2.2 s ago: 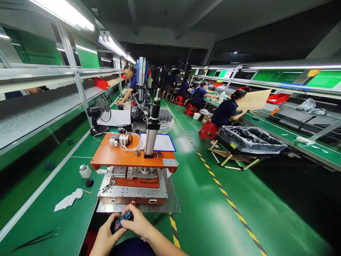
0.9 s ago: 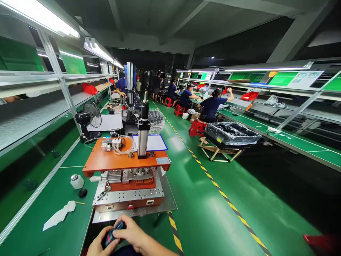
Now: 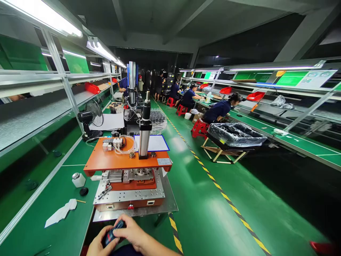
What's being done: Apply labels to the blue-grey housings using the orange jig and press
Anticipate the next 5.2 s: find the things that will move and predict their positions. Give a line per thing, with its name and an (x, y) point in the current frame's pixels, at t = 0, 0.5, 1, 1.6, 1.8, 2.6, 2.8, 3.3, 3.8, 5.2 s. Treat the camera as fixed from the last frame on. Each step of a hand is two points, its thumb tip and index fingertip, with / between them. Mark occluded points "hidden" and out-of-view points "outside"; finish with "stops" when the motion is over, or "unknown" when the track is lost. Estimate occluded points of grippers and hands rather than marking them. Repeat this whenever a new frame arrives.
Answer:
blue-grey housing: (113, 233) (114, 232) (114, 233) (114, 233) (114, 233) (115, 234) (116, 234) (116, 236) (116, 235) (120, 218)
left hand: (116, 237)/(115, 228) (118, 237)/(116, 229) (118, 237)/(117, 230) (118, 237)/(117, 229) (118, 237)/(117, 230) (120, 238)/(117, 232) (120, 238)/(118, 232) (120, 239)/(118, 233) (120, 240)/(119, 232) (123, 223)/(120, 216)
right hand: (112, 234)/(116, 226) (113, 234)/(116, 227) (114, 235)/(116, 227) (115, 234)/(117, 226) (114, 235)/(117, 226) (116, 237)/(117, 228) (117, 237)/(118, 228) (116, 237)/(118, 229) (117, 237)/(118, 228) (139, 191)/(138, 186)

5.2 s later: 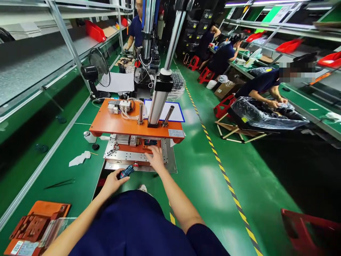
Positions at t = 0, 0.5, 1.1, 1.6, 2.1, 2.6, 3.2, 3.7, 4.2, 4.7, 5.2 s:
blue-grey housing: (126, 172) (137, 151) (151, 145) hidden hidden hidden hidden hidden hidden hidden hidden
blue-grey housing: (151, 143) (153, 143) (172, 156) (172, 155) (137, 184) outside outside outside outside outside outside
blue-grey housing: (41, 148) (41, 148) (41, 148) (41, 148) (41, 148) (41, 148) (41, 148) (41, 148) (34, 166) (30, 219) (36, 228)
left hand: (128, 176)/(126, 170) (137, 156)/(135, 149) (151, 144)/(148, 141) unknown
right hand: (144, 154)/(144, 150) (154, 146)/(154, 141) (171, 159)/(172, 158) (171, 153)/(171, 156) (142, 186)/(142, 182) (55, 231)/(51, 227) (64, 227)/(67, 226) (82, 223)/(78, 224) (85, 208)/(89, 205) (22, 233)/(8, 216) (38, 232)/(16, 231)

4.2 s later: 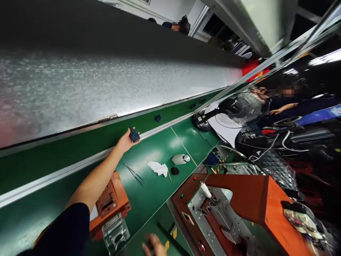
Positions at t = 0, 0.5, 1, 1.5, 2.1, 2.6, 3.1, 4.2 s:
blue-grey housing: (134, 135) (117, 201) (103, 199) (105, 196) stops
black tweezers: (134, 174) (134, 174) (134, 174) (134, 174) (134, 175) (136, 175) (138, 174) (78, 209)
clear hinged lid of the orange jig: (116, 234) (116, 234) (116, 234) (114, 232) (114, 205) stops
left hand: (131, 127)/(136, 129) (113, 189)/(122, 195) (94, 255)/(97, 250) outside/(101, 241) outside outside/(44, 244) (57, 195)/(53, 192) (56, 245)/(56, 244)
right hand: (143, 239)/(144, 235) (118, 230)/(120, 193) (107, 213)/(99, 190) (117, 194)/(115, 180) (135, 183)/(138, 176) (139, 183)/(140, 180) (139, 183)/(141, 180) (66, 228)/(71, 217)

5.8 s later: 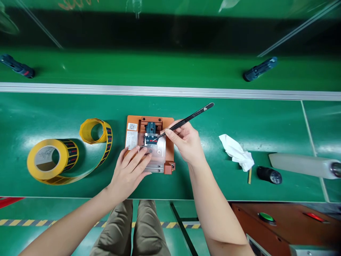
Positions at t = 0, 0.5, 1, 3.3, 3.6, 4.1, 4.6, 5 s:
blue-grey housing: (151, 134) (151, 134) (151, 134) outside hidden hidden hidden hidden
black tweezers: (185, 121) (184, 121) (195, 129) (186, 124) stops
clear hinged lid of the orange jig: (154, 153) (154, 153) (158, 164) hidden hidden hidden hidden hidden
left hand: (148, 169)/(151, 156) (147, 167)/(154, 148) (151, 169)/(154, 160) unknown
right hand: (166, 131)/(169, 128) (164, 131)/(168, 128) (189, 139)/(191, 132) unknown

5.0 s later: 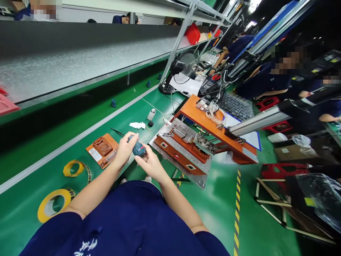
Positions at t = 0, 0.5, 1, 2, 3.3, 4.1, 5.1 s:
blue-grey housing: (137, 147) (170, 143) (191, 162) (195, 162) (185, 158) stops
left hand: (139, 135)/(139, 140) (179, 146)/(167, 133) (197, 170)/(195, 159) (199, 167)/(195, 162) (185, 163)/(184, 159) stops
right hand: (135, 157)/(138, 145) (170, 154)/(174, 141) (197, 164)/(197, 154) (197, 160)/(192, 161) (188, 156)/(186, 158) (189, 157)/(187, 158) (190, 158)/(187, 159)

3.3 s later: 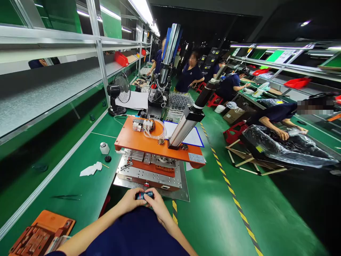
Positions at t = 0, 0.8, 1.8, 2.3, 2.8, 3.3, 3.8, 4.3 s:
blue-grey housing: (144, 195) (146, 196) (147, 197) (148, 198) (146, 197) (149, 196) (149, 193) (145, 177)
left hand: (146, 203)/(146, 194) (148, 203)/(147, 194) (147, 204)/(147, 196) (149, 205)/(148, 196) (149, 205)/(147, 196) (151, 203)/(150, 195) (150, 201)/(149, 192) (146, 182)/(143, 174)
right hand: (144, 194)/(146, 194) (146, 194)/(147, 193) (147, 196)/(147, 195) (147, 196)/(147, 195) (147, 197)/(147, 195) (149, 195)/(150, 194) (155, 190)/(153, 190) (163, 162)/(164, 158)

